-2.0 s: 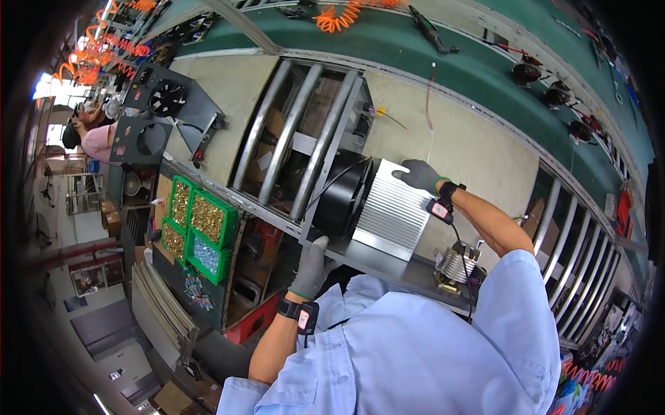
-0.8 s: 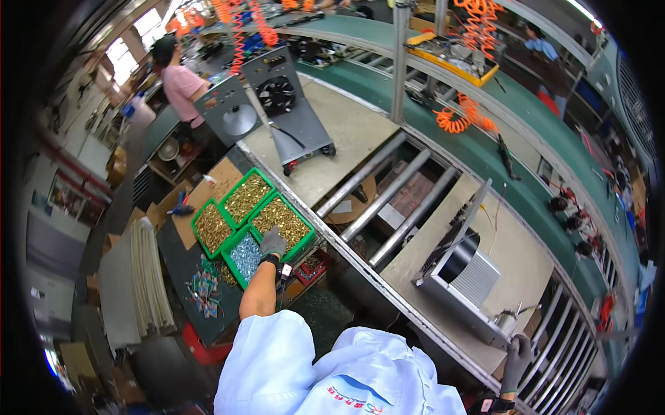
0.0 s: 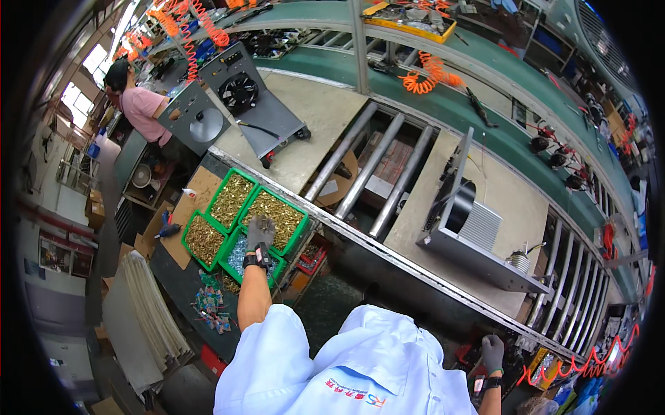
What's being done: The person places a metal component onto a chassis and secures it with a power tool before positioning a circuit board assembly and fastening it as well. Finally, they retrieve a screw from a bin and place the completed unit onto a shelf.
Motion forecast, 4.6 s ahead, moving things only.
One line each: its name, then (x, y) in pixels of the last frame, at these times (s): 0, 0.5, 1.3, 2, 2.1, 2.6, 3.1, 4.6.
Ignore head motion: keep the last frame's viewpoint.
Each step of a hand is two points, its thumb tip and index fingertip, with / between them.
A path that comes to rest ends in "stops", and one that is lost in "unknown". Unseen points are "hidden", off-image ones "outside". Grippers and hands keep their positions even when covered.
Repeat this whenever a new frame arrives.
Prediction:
pneumatic screwdriver: hidden (522, 344) (495, 345) (462, 340) (462, 339) (457, 308) (451, 302) (464, 338)
finned aluminium heat sink: (480, 226) (480, 226) (480, 226) (480, 226) (480, 226) (480, 226) (478, 238) (494, 234)
left hand: (252, 218)/(263, 216) (322, 234)/(326, 232) (474, 299)/(467, 304) (478, 307)/(469, 311) (481, 303)/(475, 309) (477, 286)/(465, 291) (500, 229)/(489, 214) (483, 290)/(478, 299)
right hand: (486, 339)/(485, 340) (519, 345)/(521, 349) (488, 358)/(489, 359) (448, 356)/(455, 355) (449, 355)/(453, 353) (447, 320)/(452, 320) (441, 308)/(445, 313) (452, 349)/(455, 352)

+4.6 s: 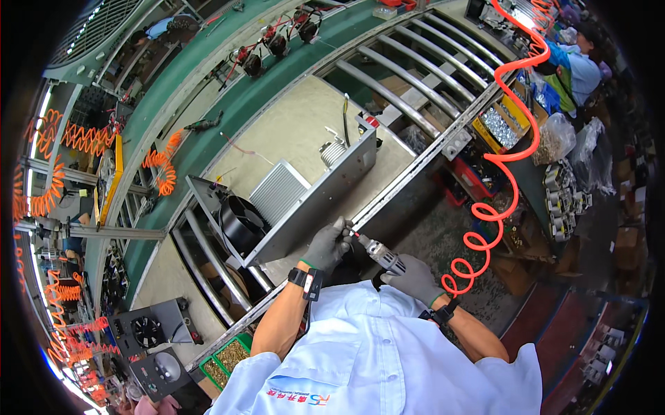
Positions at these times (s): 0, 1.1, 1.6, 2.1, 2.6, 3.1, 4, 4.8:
pneumatic screwdriver: (383, 256) (357, 235) (358, 237) (358, 236) (372, 257) (384, 288) (344, 283) (335, 272)
finned aluminium heat sink: (279, 192) (287, 192) (292, 199) (294, 200) (276, 194) stops
left hand: (339, 217)/(349, 224) (287, 179)/(278, 179) (286, 188)/(271, 182) (287, 188)/(272, 184) (307, 223)/(313, 222) (347, 255)/(349, 257) (310, 263)/(312, 269) (312, 245)/(317, 252)
right hand: (386, 277)/(397, 269) (356, 250)/(368, 246) (356, 252)/(369, 248) (356, 250)/(369, 246) (372, 274)/(382, 268) (387, 309)/(398, 298) (349, 299)/(360, 287) (336, 291)/(347, 283)

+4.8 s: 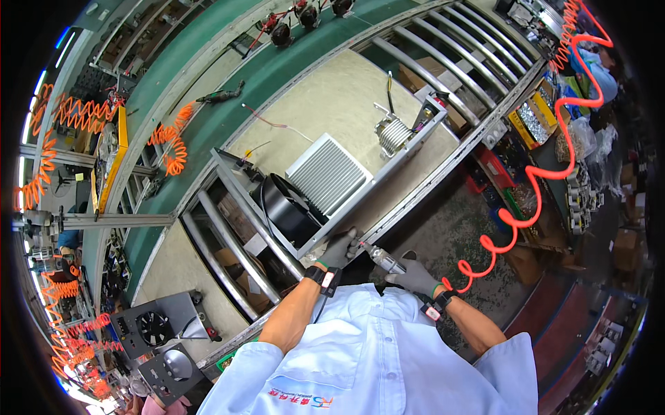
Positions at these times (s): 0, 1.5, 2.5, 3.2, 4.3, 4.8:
pneumatic screwdriver: (384, 259) (409, 233) (409, 193) (405, 228) (400, 232) (401, 232)
left hand: (356, 230)/(360, 237) (343, 241)/(347, 234) (323, 368)/(323, 367) (333, 410)/outside (280, 403)/(279, 403) (281, 402)/(280, 402)
right hand: (388, 279)/(395, 270) (407, 249)/(414, 243) (419, 209)/(422, 202) (412, 243)/(417, 240) stops

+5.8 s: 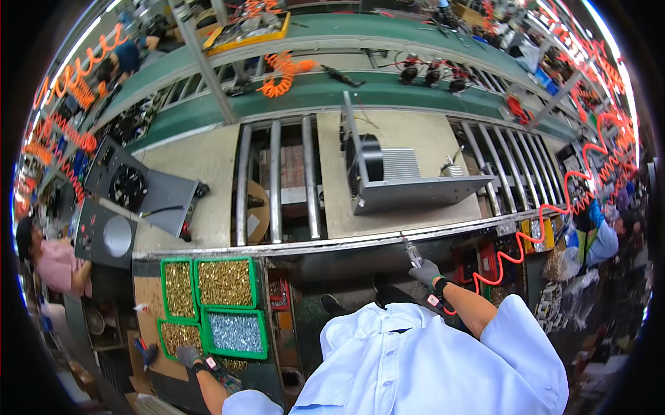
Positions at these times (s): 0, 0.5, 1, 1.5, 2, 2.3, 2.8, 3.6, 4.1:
pneumatic screwdriver: (414, 255) (418, 252) (411, 273) (391, 336) outside outside outside outside outside
left hand: (185, 345)/(184, 348) (349, 245)/(349, 245) (365, 263)/(372, 266) (350, 360)/(357, 357) outside outside unknown
right hand: (411, 272)/(420, 268) (419, 268)/(425, 266) (426, 285)/(424, 274) (413, 332)/(408, 325) outside/(433, 413) outside outside/(423, 414) outside outside

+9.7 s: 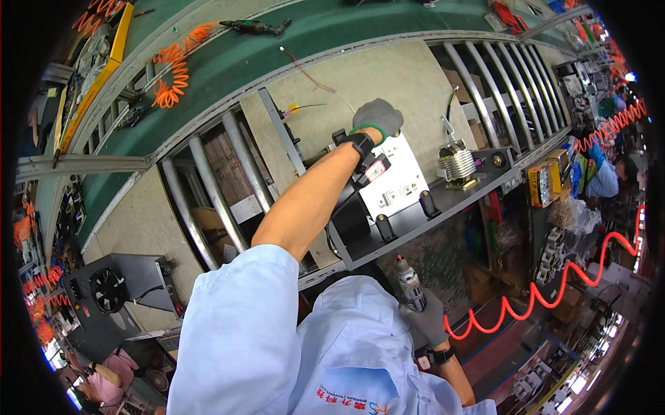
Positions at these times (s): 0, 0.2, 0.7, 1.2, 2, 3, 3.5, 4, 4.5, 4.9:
pneumatic screwdriver: (410, 286) (404, 280) (407, 266) (411, 252) (410, 257) (398, 273) (400, 278) stops
left hand: (395, 114)/(385, 123) (396, 117)/(385, 123) (281, 252)/(269, 241) (244, 364)/(242, 364) (258, 355)/(257, 352) (383, 222)/(386, 216) (387, 227)/(386, 224) (385, 228)/(384, 228) (374, 229)/(379, 224) (374, 230)/(377, 224)
right hand: (402, 308)/(414, 298) (395, 300)/(405, 292) (397, 287)/(404, 280) (404, 270)/(409, 265) (400, 277)/(407, 271) (393, 295)/(401, 287) (393, 299)/(401, 291) (396, 304)/(406, 296) (398, 306)/(404, 297) (397, 304)/(401, 294)

